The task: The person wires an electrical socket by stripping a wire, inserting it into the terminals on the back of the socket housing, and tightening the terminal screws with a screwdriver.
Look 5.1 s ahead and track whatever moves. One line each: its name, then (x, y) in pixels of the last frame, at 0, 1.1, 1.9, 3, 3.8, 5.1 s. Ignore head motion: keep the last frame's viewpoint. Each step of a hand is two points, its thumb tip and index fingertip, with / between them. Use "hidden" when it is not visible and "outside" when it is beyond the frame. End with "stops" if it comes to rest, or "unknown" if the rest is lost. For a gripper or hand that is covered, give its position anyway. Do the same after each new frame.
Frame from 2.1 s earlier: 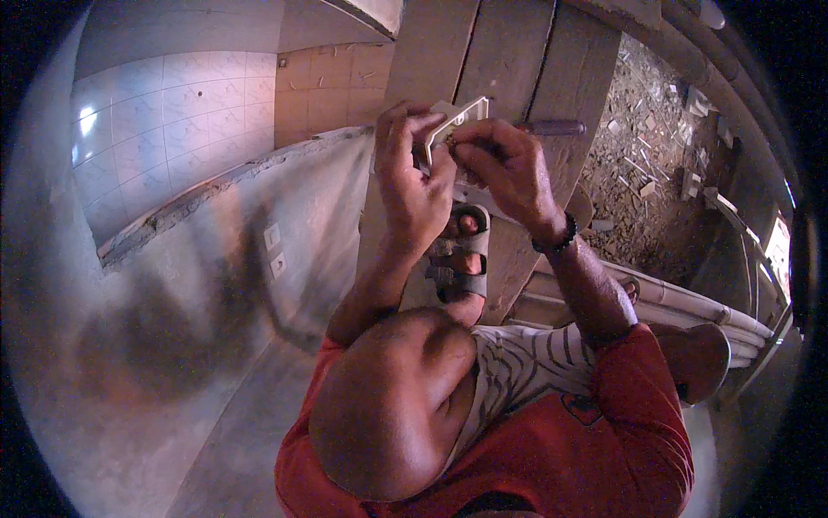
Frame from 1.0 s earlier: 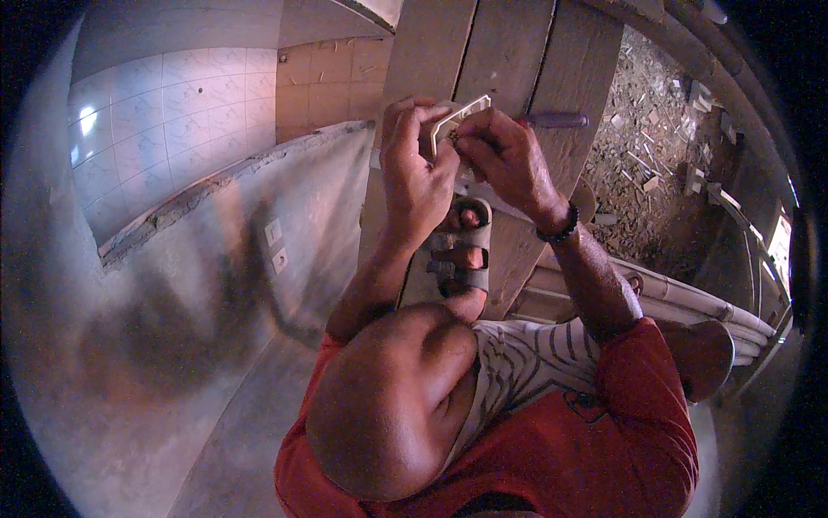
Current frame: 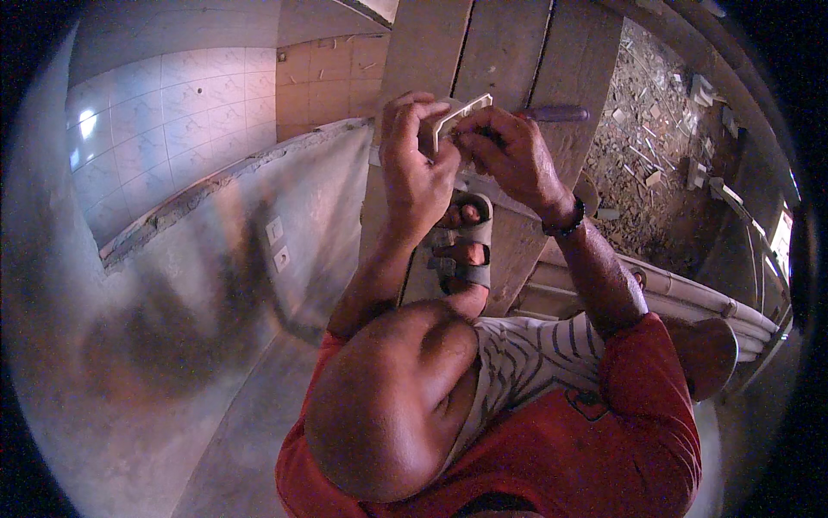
cream plastic socket housing: (457, 119) (461, 113) (456, 120) (437, 121) (425, 129) (437, 113)
left hand: (445, 139)/(442, 109) (456, 133)/(460, 110) (448, 135)/(446, 108) (422, 126)/(414, 98) (408, 137)/(378, 103) (431, 128)/(413, 91)
right hand: (465, 136)/(462, 135) (466, 166)/(464, 142) (464, 130)/(466, 130) (496, 90)/(493, 81) (499, 85)/(495, 78) (507, 100)/(502, 91)

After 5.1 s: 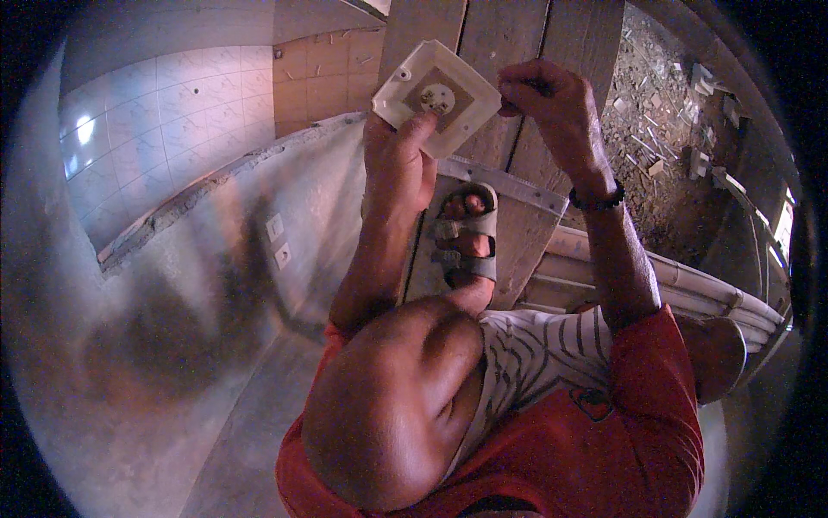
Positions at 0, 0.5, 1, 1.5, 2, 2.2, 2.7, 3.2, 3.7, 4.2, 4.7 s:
cream plastic socket housing: (436, 100) (416, 98) (431, 102) (434, 101) (435, 100) (431, 100) (435, 100) (438, 101) (443, 102) (450, 101) (450, 105)
left hand: (430, 116)/(410, 79) (416, 116)/(375, 76) (420, 119)/(391, 79) stops
right hand: (508, 85)/(503, 76) (508, 92)/(503, 82) (452, 128)/(448, 116) (448, 132)/(447, 119) (452, 130)/(447, 117) (449, 130)/(445, 117) (451, 127)/(447, 118) (453, 126)/(449, 117) (455, 128)/(453, 123) (459, 124)/(458, 125) (461, 122)/(466, 135)

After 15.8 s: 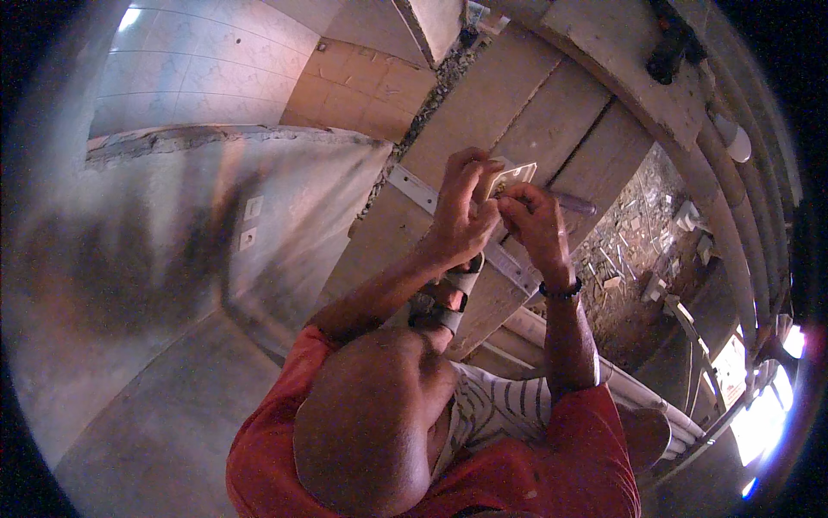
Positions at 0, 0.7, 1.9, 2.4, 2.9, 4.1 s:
left hand: (505, 201)/(498, 164) (495, 198)/(493, 164) (495, 200)/(498, 167) (498, 195)/(496, 163) (490, 197)/(495, 164) (478, 189)/(472, 155)

